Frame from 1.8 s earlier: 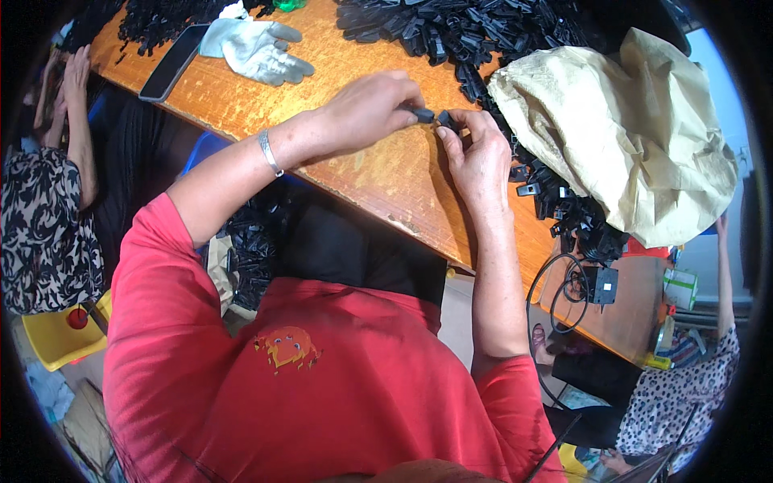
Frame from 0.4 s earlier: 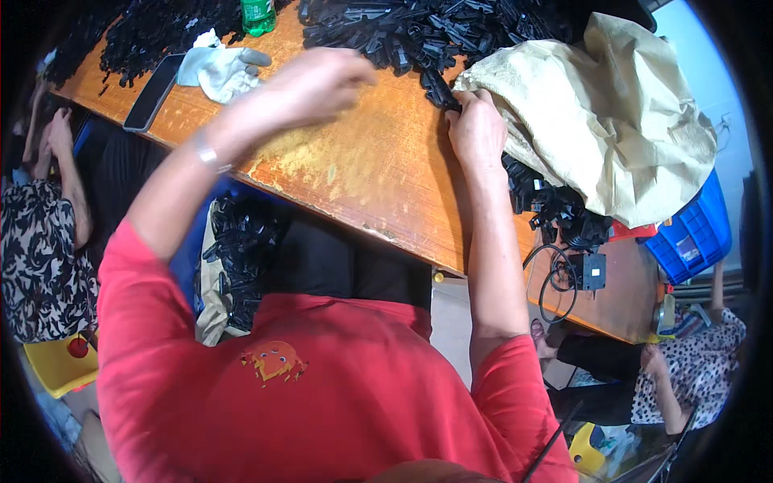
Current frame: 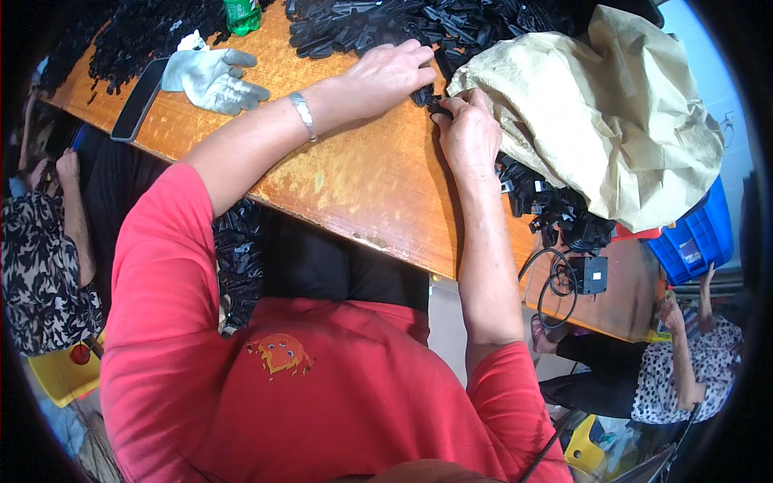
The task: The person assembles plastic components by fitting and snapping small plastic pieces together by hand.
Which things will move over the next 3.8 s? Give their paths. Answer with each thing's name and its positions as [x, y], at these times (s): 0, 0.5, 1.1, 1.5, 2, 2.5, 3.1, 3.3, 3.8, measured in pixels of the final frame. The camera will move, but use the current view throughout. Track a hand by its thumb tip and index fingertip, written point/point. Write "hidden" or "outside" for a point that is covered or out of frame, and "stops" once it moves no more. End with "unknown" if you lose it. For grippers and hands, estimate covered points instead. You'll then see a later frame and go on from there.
long black plastic piece: [422, 94] [385, 115] [363, 111] [359, 113] [358, 117] [230, 191] hidden hidden hidden
small black plastic clip: [440, 110] [417, 117] [402, 117] [388, 112] [371, 116] [242, 202] hidden hidden hidden
long black plastic piece: hidden [407, 86] [407, 86] [407, 86] [407, 86] [407, 86] [422, 83] [400, 71] [384, 130]
left hand: [414, 82]/[422, 77] [374, 117]/[379, 107] [356, 100]/[354, 97] [343, 119]/[336, 104] [348, 119]/[345, 108] [244, 163]/[257, 144] [414, 86]/[413, 66] [403, 87]/[405, 55] [363, 128]/[364, 113]
right hand: [437, 118]/[442, 105] [417, 128]/[424, 114] [401, 129]/[410, 114] [389, 124]/[393, 108] [374, 125]/[374, 113] [407, 123]/[413, 107] [411, 121]/[415, 108] [399, 127]/[409, 117] [411, 139]/[420, 126]

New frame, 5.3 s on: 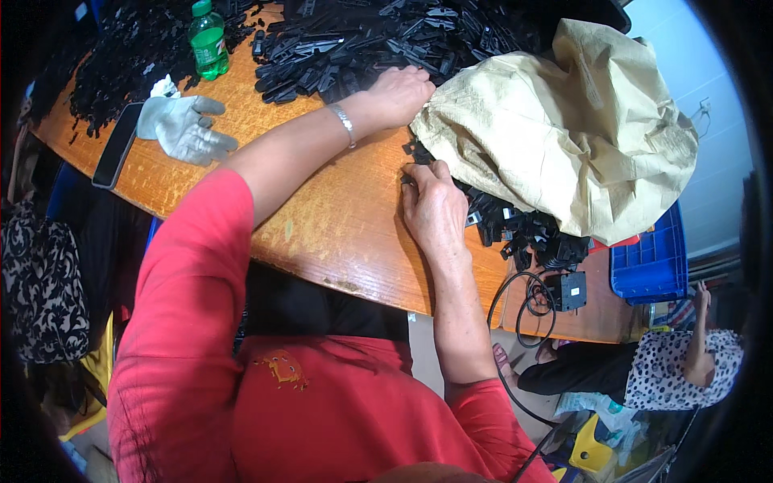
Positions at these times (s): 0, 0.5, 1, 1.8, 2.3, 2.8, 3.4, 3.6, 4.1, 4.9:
long black plastic piece: hidden hidden [348, 172] [352, 187] [332, 184] [275, 219] hidden hidden hidden hidden
small black plastic clip: [408, 179] [397, 177] [377, 195] [368, 210] [362, 179] [293, 224] hidden hidden hidden hidden
long black plastic piece: hidden hidden [350, 132] [350, 132] [350, 132] [350, 132] [360, 125] [362, 134] [352, 166] [331, 184]
small black plastic clip: hidden hidden hidden hidden hidden hidden [408, 163] [398, 169] [386, 162] [360, 182]
long black plastic piece: hidden [391, 123] [375, 131] stops
left hand: [416, 98]/[427, 91] [380, 128]/[389, 113] [345, 179]/[345, 161] [350, 213]/[343, 209] [326, 191]/[318, 178] [255, 224]/[258, 206] [359, 141]/[348, 124] [352, 140]/[347, 135] [351, 185]/[358, 159] [323, 189]/[317, 176]
right hand: [411, 189]/[411, 172] [395, 184]/[396, 165] [373, 206]/[381, 185] [364, 220]/[364, 200] [363, 193]/[365, 170] [326, 224]/[327, 203] [411, 174]/[412, 165] [396, 177]/[402, 163] [382, 175]/[387, 156] [362, 195]/[366, 177]

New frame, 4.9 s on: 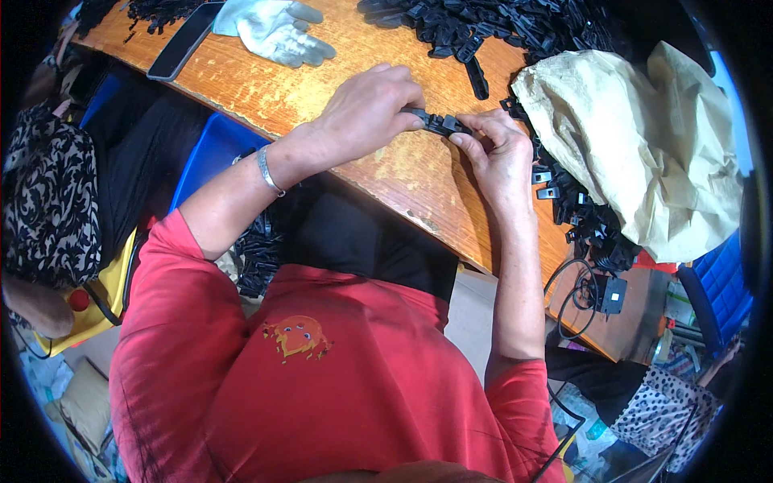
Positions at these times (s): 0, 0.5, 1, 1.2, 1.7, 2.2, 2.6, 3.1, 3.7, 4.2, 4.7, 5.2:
long black plastic piece: [425, 120] [380, 140] hidden hidden hidden hidden hidden hidden hidden hidden hidden hidden
small black plastic clip: [454, 126] [397, 149] hidden hidden hidden hidden hidden hidden hidden hidden hidden hidden
long black plastic piece: [477, 80] [477, 80] [481, 90] [471, 95] [442, 111] [448, 120] [435, 115] [432, 102] stops
small black plastic clip: hidden hidden [509, 87] [500, 91] [473, 105] [458, 138] [462, 116] [453, 104] [446, 101] [450, 103] [455, 107] [448, 105]
left hand: [416, 122]/[412, 107] [359, 138]/[357, 123] [486, 86]/[489, 76] [485, 89]/[474, 78] [434, 117]/[430, 99] [443, 140]/[434, 135] [422, 107]/[414, 91] [418, 101]/[413, 91] stops
right hand: [454, 139]/[461, 121] [418, 155]/[423, 140] [506, 98]/[503, 91] [504, 99]/[503, 93] [472, 115]/[474, 99] [452, 141]/[458, 127] [462, 129]/[467, 111] [457, 111]/[455, 94] [448, 112]/[450, 96] [444, 112]/[455, 103] [449, 121]/[460, 104] [441, 115]/[454, 100]

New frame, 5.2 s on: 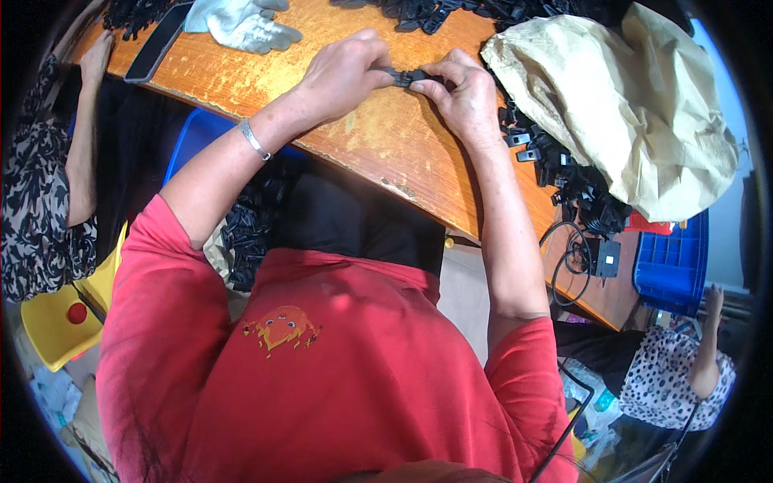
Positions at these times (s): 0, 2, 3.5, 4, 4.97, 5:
small black plastic clip: hidden hidden [456, 99] [445, 131] [399, 105] [398, 101]
left hand: [387, 77]/[378, 67] [403, 24]/[438, 8] [398, 101]/[400, 90] [406, 114]/[397, 109] [376, 108]/[373, 92] [378, 109]/[374, 94]
right hand: [413, 87]/[425, 72] [512, 80]/[502, 52] [446, 102]/[466, 94] [452, 139]/[461, 128] [405, 115]/[409, 99] [401, 114]/[404, 97]

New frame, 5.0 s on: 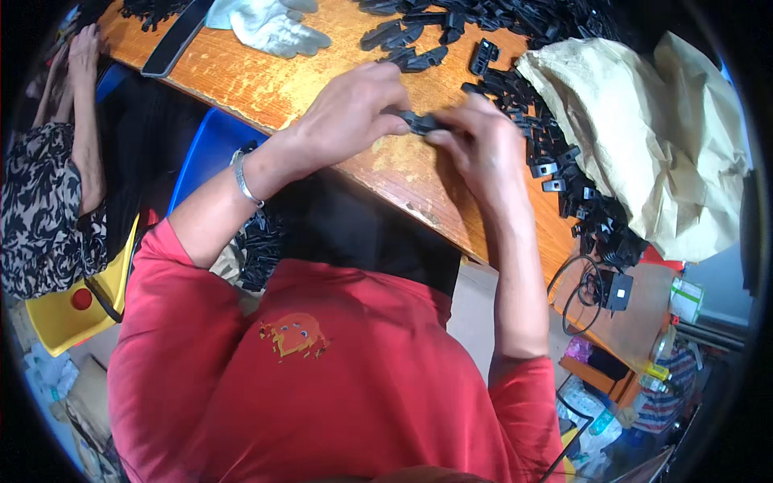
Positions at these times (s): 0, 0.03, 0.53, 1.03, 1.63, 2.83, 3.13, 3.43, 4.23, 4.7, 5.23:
long black plastic piece: [408, 118] [411, 115] [289, 177] hidden hidden hidden hidden hidden hidden hidden hidden
small black plastic clip: [429, 123] [428, 119] [304, 191] hidden hidden hidden hidden hidden hidden hidden hidden
long black plastic piece: [425, 59] [425, 59] [425, 59] [459, 73] [436, 119] hidden hidden hidden hidden hidden hidden
small black plastic clip: hidden hidden [479, 95] [479, 104] [474, 138] hidden hidden hidden hidden hidden hidden
long black plastic piece: hidden hidden hidden hidden hidden [397, 58] [404, 66] [408, 80] [419, 120] [406, 115] [361, 124]
small black plastic clip: hidden hidden hidden hidden hidden [493, 79] [496, 80] [480, 81] [467, 122] [435, 120] [377, 130]
left hand: [405, 124]/[403, 107] [407, 125]/[404, 109] [367, 78]/[372, 57] [444, 75]/[459, 62] [414, 119]/[414, 97] [386, 68]/[382, 51] [389, 71]/[385, 61] [404, 100]/[408, 84] [405, 123]/[412, 102] [386, 117]/[384, 99] [338, 123]/[339, 106]
right hand: [434, 135]/[439, 117] [430, 132]/[434, 114] [475, 102]/[475, 90] [468, 118]/[477, 100] [475, 150]/[482, 136] [491, 88]/[498, 72] [482, 87]/[502, 82] [467, 86]/[480, 91] [476, 137]/[480, 122] [442, 137]/[446, 118] [383, 139]/[392, 126]

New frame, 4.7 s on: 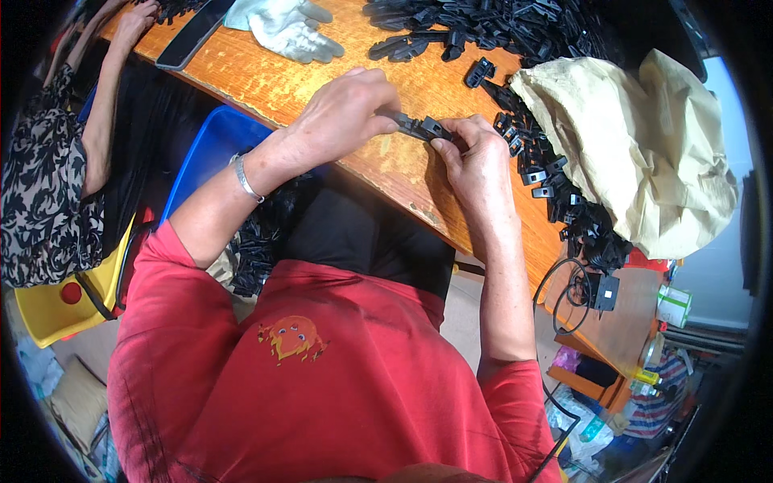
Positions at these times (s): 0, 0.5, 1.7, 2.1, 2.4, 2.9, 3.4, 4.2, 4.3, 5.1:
long black plastic piece: [408, 124] [366, 130] hidden hidden hidden hidden hidden hidden hidden hidden
small black plastic clip: [435, 129] [382, 137] hidden hidden hidden hidden hidden hidden hidden hidden
long black plastic piece: [408, 51] [408, 51] [400, 106] [400, 107] [394, 108] [257, 129] hidden hidden hidden hidden
small black plastic clip: hidden [468, 129] [457, 143] [445, 119] [420, 112] [275, 128] hidden hidden hidden hidden
long black plastic piece: [385, 48] [385, 48] [385, 48] [385, 48] [385, 48] [385, 48] [402, 53] [409, 101] [409, 104] hidden
small black plastic clip: hidden hidden hidden hidden hidden [501, 121] [484, 114] [456, 116] [445, 114] hidden
left hand: [390, 125]/[388, 108] [345, 129]/[347, 113] [392, 115]/[394, 96] [381, 111]/[382, 93] [382, 111]/[382, 95] [262, 111]/[277, 88] [392, 52]/[385, 44] [387, 95]/[400, 77] [392, 98]/[399, 77] [294, 118]/[303, 100]
right hand: [440, 145]/[445, 128] [388, 145]/[395, 134] [461, 155]/[473, 146] [442, 133]/[450, 116] [418, 126]/[424, 108] [492, 132]/[507, 123] [504, 131]/[504, 122] [455, 131]/[464, 122] [443, 130]/[452, 118] [424, 122]/[429, 104]

